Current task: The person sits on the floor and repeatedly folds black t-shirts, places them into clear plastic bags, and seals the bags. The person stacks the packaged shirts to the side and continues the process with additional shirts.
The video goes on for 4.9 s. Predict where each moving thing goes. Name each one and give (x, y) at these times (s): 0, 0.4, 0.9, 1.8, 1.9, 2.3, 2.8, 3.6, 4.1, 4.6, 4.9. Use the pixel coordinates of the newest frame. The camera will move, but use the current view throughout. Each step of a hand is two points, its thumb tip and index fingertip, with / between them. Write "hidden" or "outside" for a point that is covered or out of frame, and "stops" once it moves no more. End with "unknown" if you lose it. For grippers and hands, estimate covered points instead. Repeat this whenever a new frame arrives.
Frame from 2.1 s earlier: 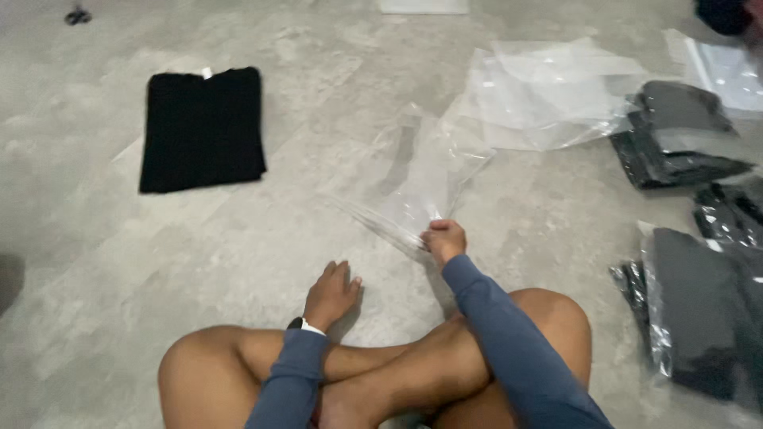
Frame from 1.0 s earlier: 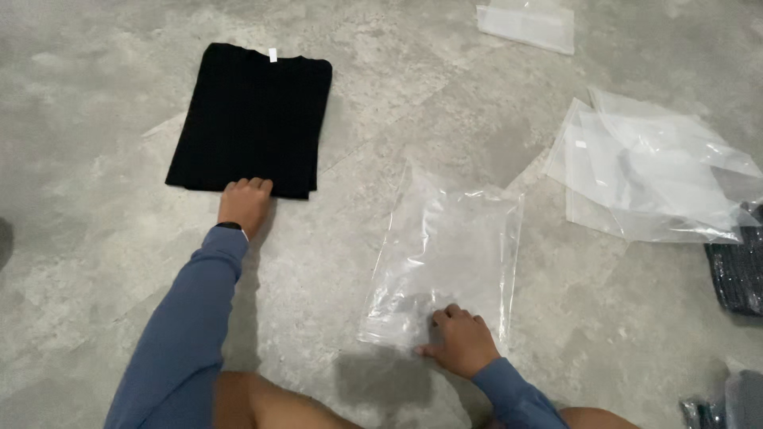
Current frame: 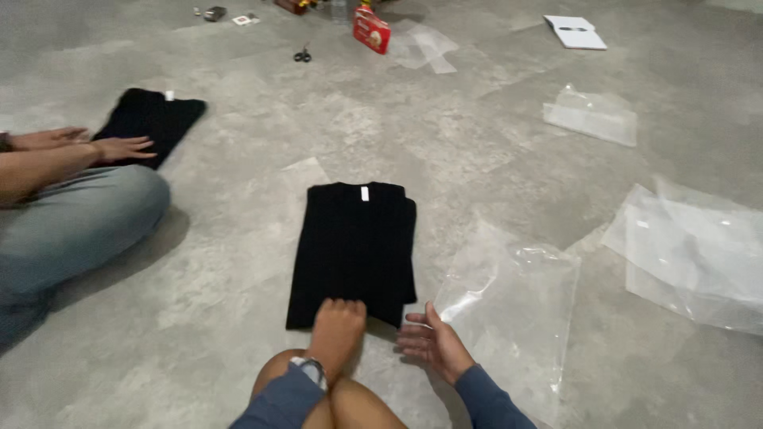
clear plastic bag: (507, 316) (507, 316) (507, 316) (507, 316) (507, 316) (507, 316) (507, 316) (500, 302) (511, 261) (463, 270) (461, 273)
folded black t-shirt: (355, 255) (353, 297) (354, 292) (349, 294) (349, 294) (380, 307) (539, 415) outside outside (595, 423) outside
left hand: (356, 317)/(357, 316) (320, 311)/(292, 310) (298, 321)/(283, 312) (320, 292)/(312, 274) (329, 296)/(319, 267) (380, 332)/(392, 280) outside/(531, 410) (495, 352)/(485, 349) (513, 297)/(509, 297) (509, 335)/(491, 323) (493, 320)/(488, 309)
right hand: (431, 303)/(410, 321) (402, 321)/(414, 322) (390, 315)/(406, 305) (388, 285)/(396, 287) (382, 287)/(401, 286) (389, 300)/(378, 279) (552, 363)/(549, 351) (645, 395)/(644, 381) (564, 391)/(558, 381) (590, 385)/(588, 373) (559, 386)/(555, 371)

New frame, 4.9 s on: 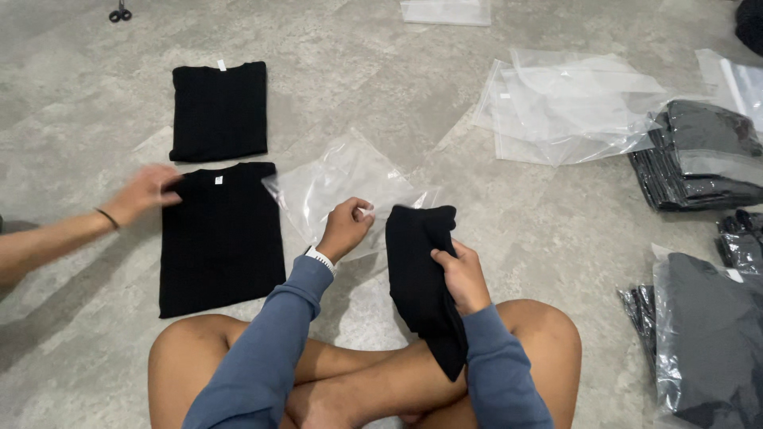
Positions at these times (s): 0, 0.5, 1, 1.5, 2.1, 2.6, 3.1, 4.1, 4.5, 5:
clear plastic bag: (340, 188) (377, 202) (412, 187) (424, 209) (420, 220) (416, 226) (419, 217) (416, 205) stops
folded black t-shirt: (424, 280) (400, 274) (399, 238) (406, 255) (415, 254) (414, 250) (400, 255) (394, 246) (398, 241) (398, 231)
left hand: (375, 219)/(370, 212) (423, 254)/(422, 251) (398, 249)/(359, 218) (368, 278)/(360, 249) (417, 333)/(402, 294) (375, 291)/(361, 266) (386, 308)/(383, 302) (398, 223)/(371, 201) (409, 224)/(396, 199) (421, 197)/(394, 179)
right hand: (428, 251)/(425, 240) (394, 259)/(388, 248) (399, 245)/(422, 213) (420, 218)/(454, 192) (414, 228)/(447, 223) (384, 277)/(392, 244) (394, 270)/(392, 267) (374, 235)/(366, 231) (375, 230)/(363, 220) (380, 222)/(383, 207)

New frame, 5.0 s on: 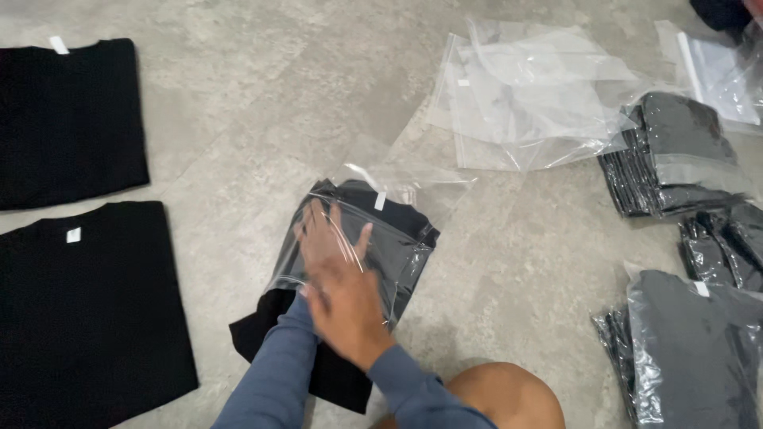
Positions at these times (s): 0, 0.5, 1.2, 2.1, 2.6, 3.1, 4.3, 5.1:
clear plastic bag: (364, 238) (368, 252) (377, 239) (375, 231) (374, 213) (350, 248) (326, 246) (327, 254)
folded black t-shirt: (346, 274) (350, 286) (348, 263) (358, 255) (375, 221) (346, 259) (327, 251) (327, 254)
left hand: (371, 228)/(335, 204) (403, 256)/(358, 201) (389, 230)/(370, 190) (394, 279)/(370, 226) (404, 234)/(378, 190) (317, 309)/(314, 273) (269, 325)/(244, 313) (262, 342)/(247, 328)
right hand: (318, 285)/(321, 261) (423, 244)/(452, 248) (447, 233)/(466, 232) (305, 296)/(303, 291) (302, 275)/(304, 267) (309, 399)/(313, 375) (349, 342)/(348, 295) (343, 370)/(356, 334)

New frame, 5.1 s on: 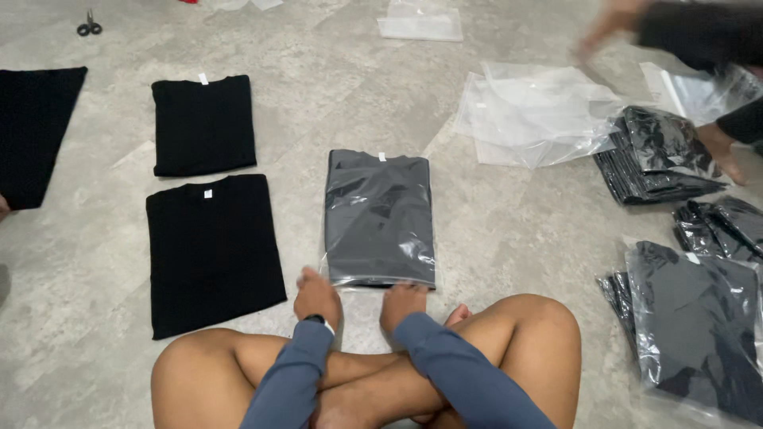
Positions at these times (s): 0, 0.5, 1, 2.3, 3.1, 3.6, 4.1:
clear plastic bag: (379, 219) (383, 216) (385, 197) (378, 180) (353, 234) (362, 219) (360, 210)
folded black t-shirt: (379, 219) (383, 219) (385, 197) (367, 196) (355, 232) (362, 216) (360, 208)
left hand: (326, 286)/(314, 277) (389, 282)/(403, 276) (407, 205)/(414, 187) (415, 164)/(412, 143) (370, 272)/(348, 243) (353, 294)/(329, 273) (341, 294)/(326, 275)
right hand: (389, 306)/(399, 282) (390, 265)/(388, 252) (394, 240)/(385, 225) (374, 199)/(373, 195) (392, 240)/(406, 229) (396, 269)/(398, 249) (382, 287)/(377, 283)

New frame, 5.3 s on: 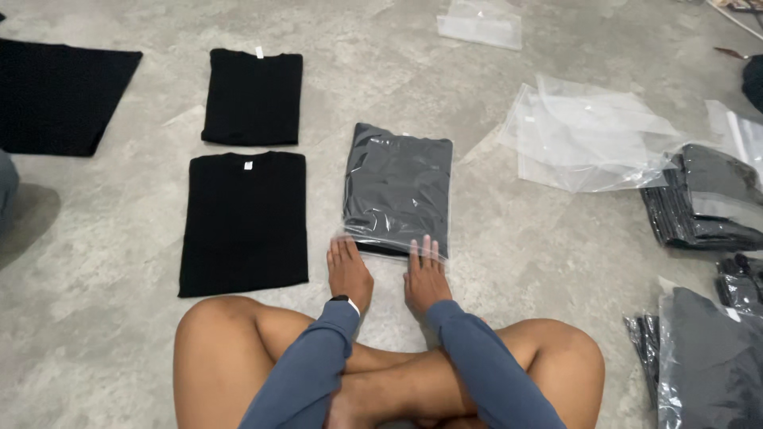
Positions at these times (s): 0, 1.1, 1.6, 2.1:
left hand: (356, 261)/(347, 237) (369, 250)/(365, 228) (356, 249)/(358, 224) (367, 259)/(370, 249)
right hand: (405, 277)/(412, 244) (412, 282)/(406, 250) (411, 274)/(411, 249) (415, 273)/(418, 263)

